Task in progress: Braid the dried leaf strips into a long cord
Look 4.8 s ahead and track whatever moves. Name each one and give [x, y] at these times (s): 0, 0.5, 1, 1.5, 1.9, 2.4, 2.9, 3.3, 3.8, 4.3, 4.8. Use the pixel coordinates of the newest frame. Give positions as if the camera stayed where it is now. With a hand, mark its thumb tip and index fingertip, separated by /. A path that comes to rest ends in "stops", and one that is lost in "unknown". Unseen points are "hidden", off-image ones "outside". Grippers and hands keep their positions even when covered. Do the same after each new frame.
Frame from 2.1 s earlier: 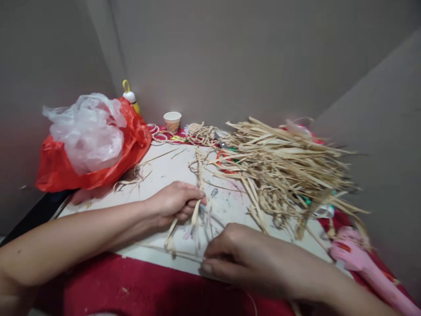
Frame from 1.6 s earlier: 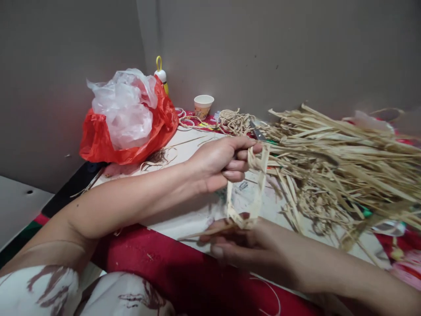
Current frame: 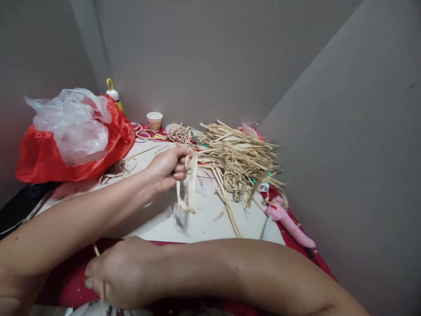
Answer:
braided leaf cord: [192, 165] [172, 174] stops
thin dried leaf scrap: [100, 268] [205, 240] hidden hidden hidden hidden hidden hidden hidden hidden hidden
dried leaf strip: hidden hidden hidden hidden hidden hidden hidden hidden [216, 191] [213, 204] [214, 198]
left hand: [192, 157]/[186, 158] [173, 182]/[170, 187] [173, 185]/[170, 191] stops
right hand: [97, 292]/[104, 292] [195, 263]/[177, 247] [236, 145]/[236, 150] [229, 172]/[231, 179] [164, 184]/[165, 183] [241, 161]/[250, 172] [233, 192]/[234, 196] [219, 179]/[222, 187] [220, 165]/[216, 168] [197, 166]/[204, 175] [199, 171]/[203, 175]

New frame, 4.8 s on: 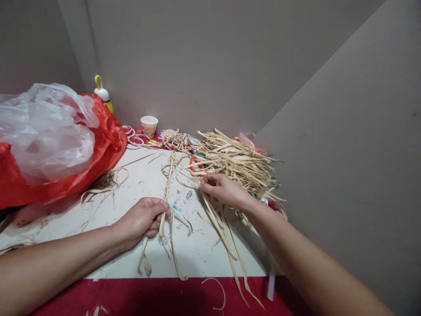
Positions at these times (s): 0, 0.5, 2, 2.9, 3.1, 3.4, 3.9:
dried leaf strip: [216, 221] [219, 229] [209, 238] [207, 245] [207, 243] [203, 246] [204, 246]
long dried leaf strip: [236, 246] [234, 253] [245, 282] [242, 279] stops
left hand: [171, 205]/[168, 216] [172, 205]/[170, 215] [173, 206]/[176, 215] [175, 207]/[176, 216] [174, 206]/[176, 214] [175, 207]/[171, 218] [174, 212]/[169, 225]
right hand: [199, 187]/[203, 192] [196, 196]/[197, 194] [181, 208]/[188, 215] [196, 198]/[200, 205] [198, 196]/[199, 196] [171, 214]/[171, 215] [175, 210]/[177, 223]

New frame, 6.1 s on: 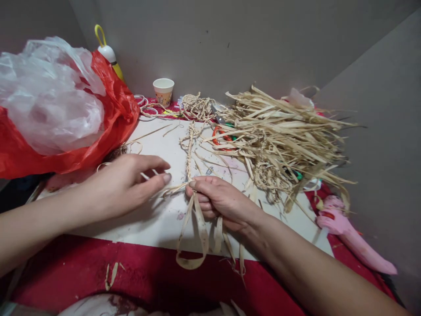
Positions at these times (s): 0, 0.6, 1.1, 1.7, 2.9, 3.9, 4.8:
left hand: [175, 183]/[176, 182] [189, 189]/[189, 200] [190, 187]/[186, 198] [191, 189]/[182, 200] [192, 190]/[189, 199] [177, 214]/[183, 210] [186, 189]/[188, 202]
right hand: [186, 185]/[193, 195] [189, 192]/[192, 201] [189, 192]/[192, 204] [186, 203]/[193, 219] [186, 183]/[197, 200] [185, 189]/[198, 202] [185, 189]/[190, 202]

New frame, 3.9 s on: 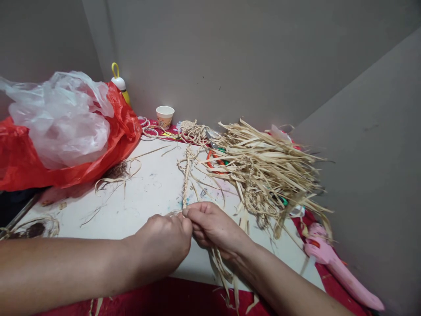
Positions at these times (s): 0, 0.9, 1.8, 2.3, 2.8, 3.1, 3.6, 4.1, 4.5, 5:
narrow dried leaf strip: hidden hidden hidden [197, 200] [197, 200] [197, 200] [212, 240] [223, 239] [229, 248] [228, 249]
left hand: [172, 236]/[178, 231] [182, 210]/[184, 223] [186, 211]/[181, 223] [185, 211]/[177, 224] [189, 213]/[186, 223] [188, 209]/[183, 221] [187, 210]/[184, 221] [187, 210]/[185, 220] [186, 212]/[184, 219] [186, 213]/[180, 219]
right hand: [181, 209]/[194, 225] [182, 211]/[186, 223] [188, 214]/[194, 226] [185, 220]/[185, 233] unknown

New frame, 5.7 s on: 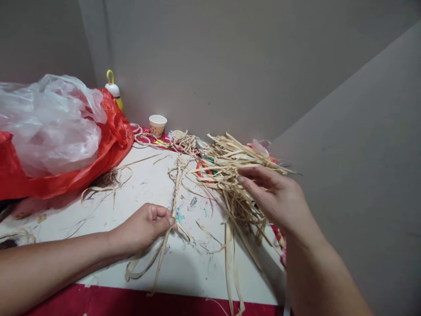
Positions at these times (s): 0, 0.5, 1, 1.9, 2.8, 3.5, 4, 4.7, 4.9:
wide dried leaf strip: hidden hidden hidden hidden [243, 178] [239, 186] [251, 185] [225, 278] [225, 281]
right hand: [240, 178]/[237, 174] [252, 139]/[247, 139] [241, 143]/[240, 143] unknown

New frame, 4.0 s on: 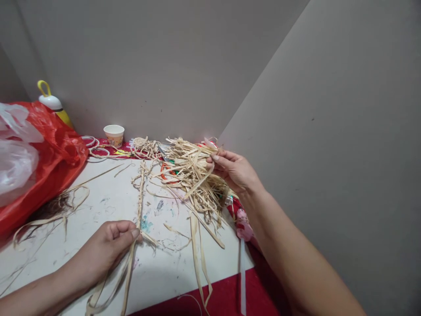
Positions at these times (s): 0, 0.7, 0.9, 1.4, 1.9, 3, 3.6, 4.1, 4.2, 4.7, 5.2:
wide dried leaf strip: [199, 183] [185, 277] [186, 279] [192, 277] [189, 280] [187, 270] [173, 289] [173, 300] [172, 300] [169, 302] [168, 295]
left hand: [145, 231]/[140, 247] [142, 233]/[140, 247] [141, 234]/[138, 247] [143, 235]/[143, 245] [142, 236]/[142, 252] [140, 236]/[136, 250] [137, 240]/[131, 258] [134, 267]/[138, 264] [131, 271]/[138, 264] outside [148, 253]/[146, 258]
right hand: [211, 157]/[212, 157] [143, 242]/[155, 251] [141, 243]/[153, 249] [139, 243]/[138, 246] [143, 235]/[144, 255] [139, 234]/[154, 247] [145, 243]/[157, 249] [144, 240]/[156, 252] [143, 240]/[153, 256] [141, 240]/[146, 253] [142, 242]/[150, 254]

